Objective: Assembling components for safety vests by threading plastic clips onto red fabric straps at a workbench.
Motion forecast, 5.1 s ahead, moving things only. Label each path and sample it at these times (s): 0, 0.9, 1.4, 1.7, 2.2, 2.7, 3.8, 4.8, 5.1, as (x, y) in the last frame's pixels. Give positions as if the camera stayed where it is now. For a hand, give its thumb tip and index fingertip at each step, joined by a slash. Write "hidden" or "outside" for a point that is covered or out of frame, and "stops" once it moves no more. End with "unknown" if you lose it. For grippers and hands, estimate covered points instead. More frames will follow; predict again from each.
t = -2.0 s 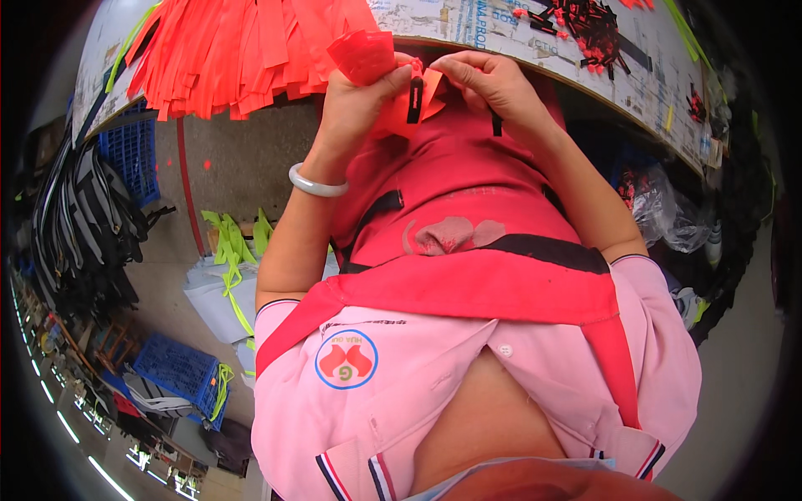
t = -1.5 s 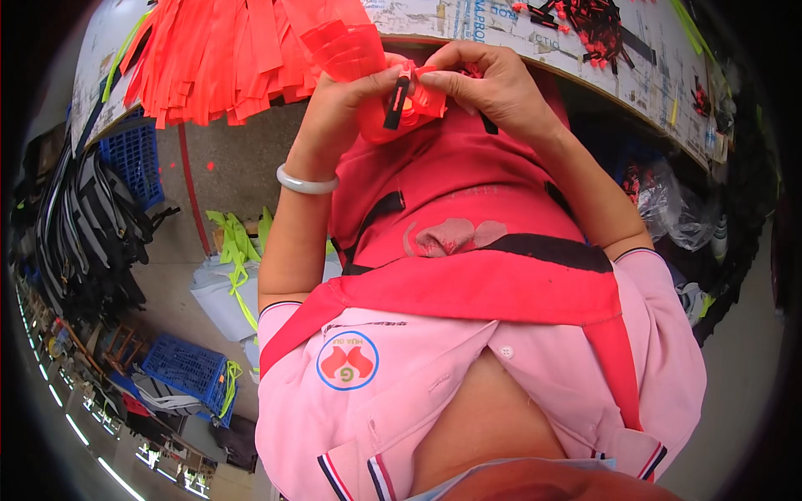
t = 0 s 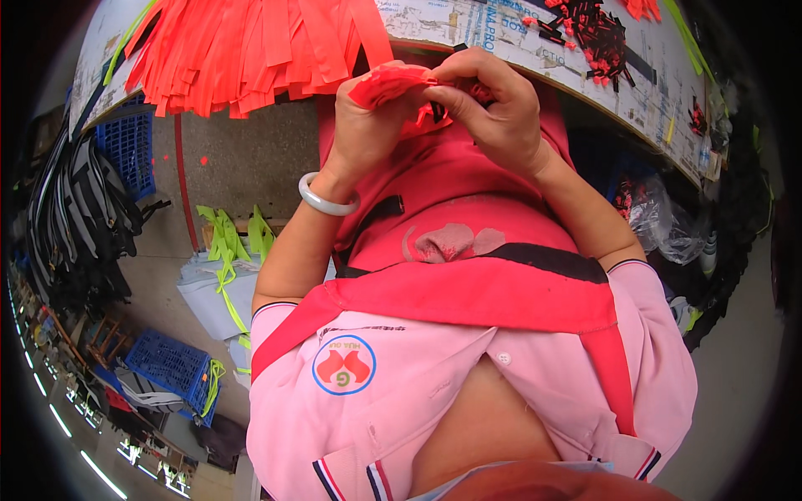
bundle of red fabric straps: (382, 86) (387, 91) (377, 74) (389, 73) (406, 67) (346, 131) (357, 78) (370, 67) (397, 100)
red fabric strap: (421, 118) (420, 129) (428, 124) (444, 101) (442, 109) outside hidden hidden hidden
red fabric strap: hidden hidden hidden hidden hidden hidden (406, 119) (405, 111) (429, 112)
red clip with black pull tab: (437, 110) (436, 126) (414, 120) (438, 122) (437, 116) (405, 38) hidden hidden hidden
handful of black and red clips: (481, 94) (476, 102) (470, 95) (475, 94) (486, 93) (479, 60) hidden hidden hidden
left hand: (425, 93)/(429, 77) (424, 104)/(431, 92) (419, 90)/(420, 85) (434, 80)/(432, 78) (445, 82)/(440, 80) (318, 73)/(328, 71) (400, 95)/(403, 81) (411, 82)/(410, 73) (419, 84)/(415, 77)
right hand: (435, 95)/(437, 78) (434, 103)/(436, 89) (430, 102)/(433, 89) (429, 136)/(422, 122) (446, 98)/(444, 92) outside (383, 88)/(385, 79) (425, 78)/(435, 80) (430, 82)/(429, 92)

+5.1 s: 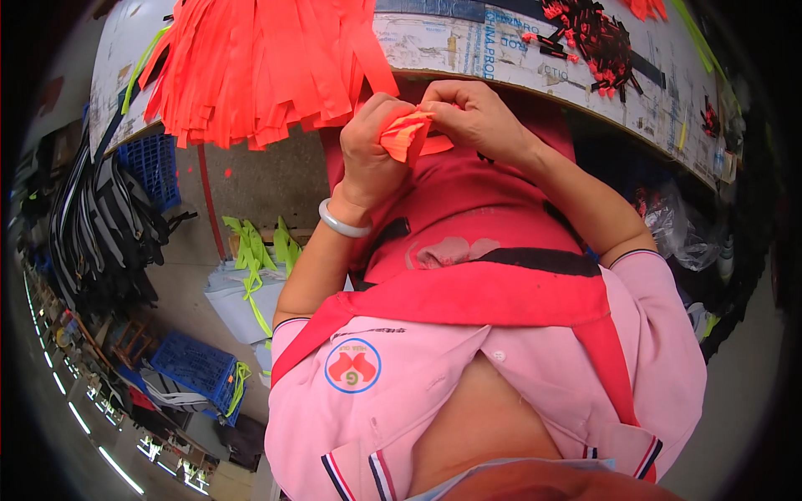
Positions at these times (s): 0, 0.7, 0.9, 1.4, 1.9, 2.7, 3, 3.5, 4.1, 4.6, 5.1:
bundle of red fabric straps: (401, 134) (381, 107) (399, 109) (379, 114) (365, 112) (390, 114) (389, 114) (365, 111) (349, 110) (350, 112) (357, 113)
red fabric strap: (432, 143) (400, 161) (408, 167) (403, 168) (405, 159) (414, 163) (412, 164) (409, 156) (423, 144) (426, 148) (418, 157)
red clip with black pull tab: hidden hidden hidden (428, 104) (453, 87) (441, 133) (444, 141) (425, 134) (413, 150) (414, 152) (428, 149)
handful of black and red clips: hidden (491, 131) (486, 131) (489, 134) (502, 128) (480, 162) (487, 160) (478, 154) (483, 169) stops
left hand: (420, 117)/(416, 110) (413, 117)/(415, 110) (428, 128)/(430, 118) (420, 131)/(418, 121) (411, 122)/(418, 107) (420, 128)/(424, 116) (422, 129)/(426, 116) (407, 120)/(407, 108) (396, 124)/(405, 117) (396, 128)/(402, 120) (402, 131)/(406, 125)
right hand: (431, 113)/(432, 122) (445, 82)/(455, 108) (437, 88)/(442, 110) (447, 82)/(430, 101) (458, 77)/(436, 86) (430, 110)/(425, 114) (426, 112)/(432, 120) (432, 110)/(424, 112) (424, 129)/(425, 130) stops

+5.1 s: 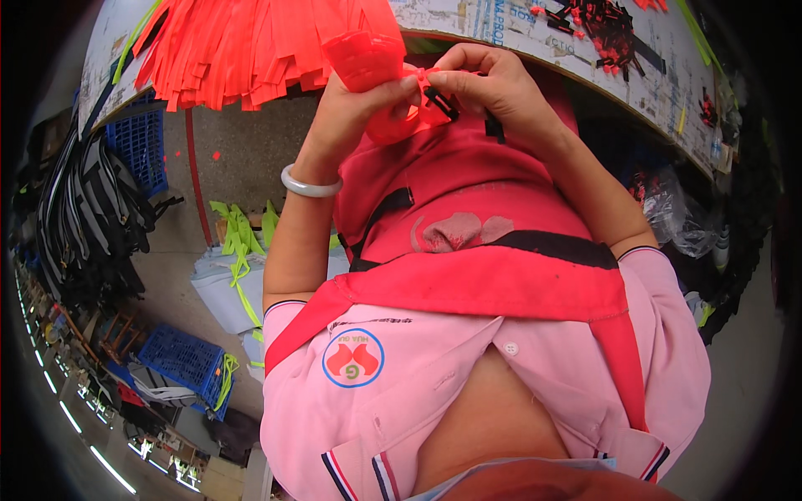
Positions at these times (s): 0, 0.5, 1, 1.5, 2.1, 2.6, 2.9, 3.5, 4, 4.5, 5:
bundle of red fabric straps: (366, 61) (384, 76) (390, 78) (393, 78) (385, 88) (379, 68) (299, 67) (311, 74) (345, 60) (339, 62) (339, 72)
red fabric strap: (429, 110) (424, 112) (422, 113) (418, 118) (436, 112) (432, 111) (406, 46) hidden hidden hidden hidden
red fabric strap: hidden hidden hidden hidden hidden hidden hidden hidden hidden (362, 54) (390, 65)
red clip with black pull tab: (440, 101) (439, 103) (438, 105) (439, 118) (428, 119) (417, 110) hidden hidden hidden hidden hidden
handful of black and red clips: (494, 124) (472, 81) (473, 81) (468, 84) (464, 84) (465, 88) hidden hidden hidden hidden hidden
left hand: (413, 81)/(417, 78) (417, 91)/(422, 76) (418, 88)/(426, 74) (421, 92)/(428, 82) (420, 90)/(426, 78) (420, 80)/(420, 77) (356, 52)/(351, 43) (363, 75)/(351, 57) (390, 63)/(398, 61) (371, 66)/(386, 69) (382, 60)/(379, 52)
right hand: (437, 85)/(436, 89) (428, 88)/(430, 69) (432, 86)/(432, 71) (430, 89)/(431, 78) (425, 92)/(427, 78) (430, 94)/(433, 86) (415, 67)/(415, 65) (327, 12)/(324, 12) (362, 36)/(357, 29) (374, 52)/(364, 45) (410, 36)/(405, 38)

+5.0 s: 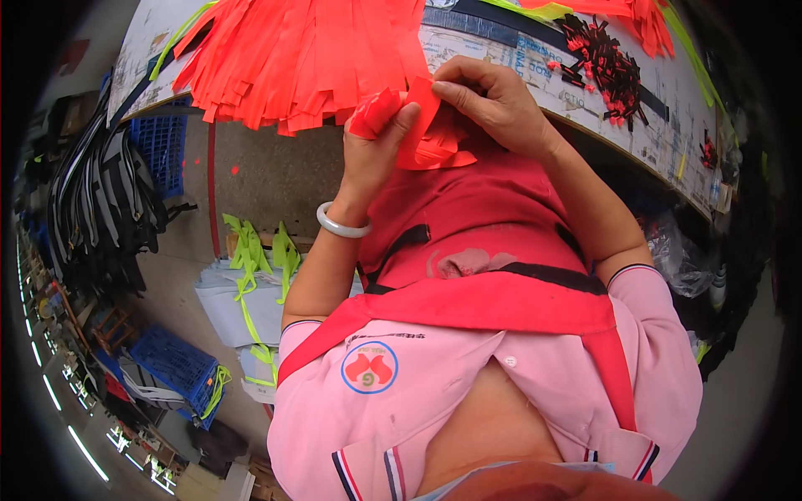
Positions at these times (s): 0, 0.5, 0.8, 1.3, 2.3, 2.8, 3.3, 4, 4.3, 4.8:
bundle of red fabric straps: (375, 114) (435, 142) (421, 112) (413, 109) (430, 110) (418, 106) (417, 108) (436, 120) (435, 115) (426, 114)
red fabric strap: (421, 113) (460, 147) (457, 145) (440, 150) (444, 159) (456, 147) (452, 153) (454, 160) (451, 161) (445, 165)
red clip with black pull tab: hidden hidden hidden hidden (479, 122) (481, 125) (481, 144) (486, 147) (483, 147) (474, 151)
handful of black and red clips: hidden (509, 164) (508, 168) (502, 158) (492, 142) (503, 141) (509, 155) (503, 159) stops
left hand: (414, 107)/(412, 99) (448, 122)/(447, 117) (446, 116)/(444, 116) (440, 122)/(438, 120) (455, 128)/(460, 121) (448, 123)/(455, 112) (454, 121)/(458, 112) (461, 132)/(466, 123) (458, 132)/(461, 123) (452, 131)/(456, 122)
right hand: (442, 89)/(436, 89) (458, 114)/(459, 123) (456, 115)/(459, 126) (450, 125)/(450, 131) (465, 96)/(451, 104) (476, 105)/(461, 102) (475, 119)/(466, 115) (471, 119)/(465, 119) stops

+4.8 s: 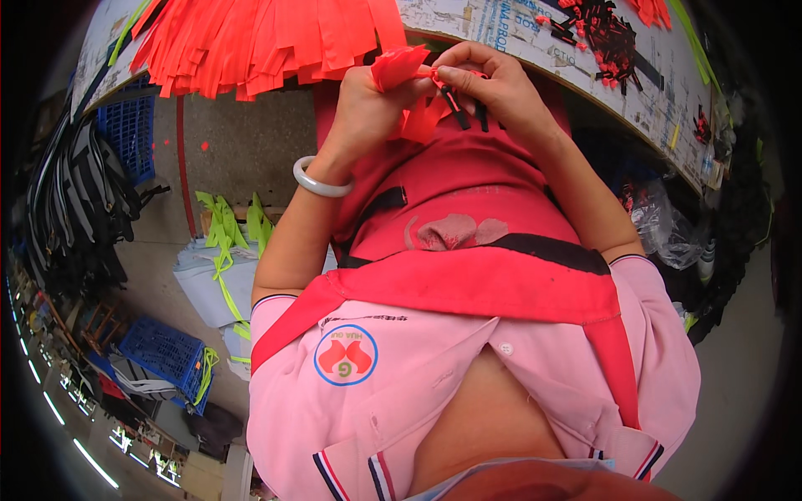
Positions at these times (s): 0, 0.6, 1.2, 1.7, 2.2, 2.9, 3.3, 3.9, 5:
bundle of red fabric straps: (399, 66) (395, 65) (376, 62) (361, 55) (361, 55) (375, 64) (389, 77) (384, 84) (395, 83)
red fabric strap: (421, 120) (423, 121) (432, 95) (436, 97) (437, 101) (426, 105) (420, 118) stops
red clip with black pull tab: (454, 105) (452, 103) (429, 99) (416, 103) (417, 105) (439, 100) (441, 108) (440, 113) (446, 118)
handful of black and red clips: (482, 114) (485, 113) (491, 108) (487, 121) (487, 124) (479, 119) (474, 85) stops
left hand: (428, 84)/(433, 74) (426, 84)/(432, 78) (417, 76)/(417, 65) (408, 72)/(412, 69) (408, 71)/(415, 70) (420, 79)/(420, 73) (424, 88)/(424, 70) (418, 90)/(422, 77) (430, 93)/(434, 83)
right hand: (445, 71)/(439, 70) (441, 73)/(434, 76) (453, 60)/(451, 61) (442, 76)/(434, 78) (439, 84)/(439, 87) (443, 68)/(435, 65) (429, 88)/(429, 71) (426, 92)/(425, 79) (429, 89)/(434, 81)

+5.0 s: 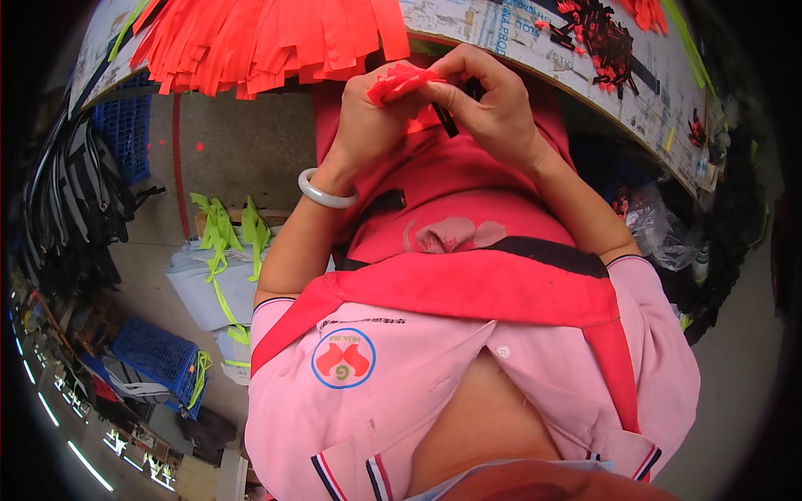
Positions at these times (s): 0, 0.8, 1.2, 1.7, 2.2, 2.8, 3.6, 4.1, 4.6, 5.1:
bundle of red fabric straps: (396, 84) (405, 74) (296, 101) (331, 64) (350, 64) (349, 70) (417, 100) (398, 63) (406, 63) (408, 66)
red fabric strap: (424, 119) (448, 101) outside hidden hidden hidden hidden hidden hidden hidden
red fabric strap: hidden hidden hidden hidden hidden (399, 51) (436, 106) (425, 108) stops
red clip with black pull tab: (446, 119) outside outside hidden hidden hidden hidden hidden hidden hidden
red clip with black pull tab: hidden hidden hidden hidden hidden hidden hidden (464, 79) (463, 84) (468, 96)
handful of black and red clips: (472, 89) hidden hidden hidden hidden hidden (488, 131) (490, 102) (494, 110) (496, 116)
left hand: (430, 95)/(435, 85) (446, 83)/(444, 76) (305, 80)/(317, 76) (375, 63)/(379, 61) (392, 73)/(393, 67) (387, 59)/(382, 45) (434, 90)/(429, 77) (426, 74)/(431, 74) (438, 76)/(443, 76) (432, 77)/(439, 81)
right hand: (430, 91)/(435, 82) (423, 126)/(414, 114) outside (373, 42)/(361, 34) (383, 63)/(363, 47) (417, 32)/(409, 32) (433, 82)/(430, 97) (467, 57)/(438, 54) (460, 66)/(439, 61) (461, 66)/(447, 68)

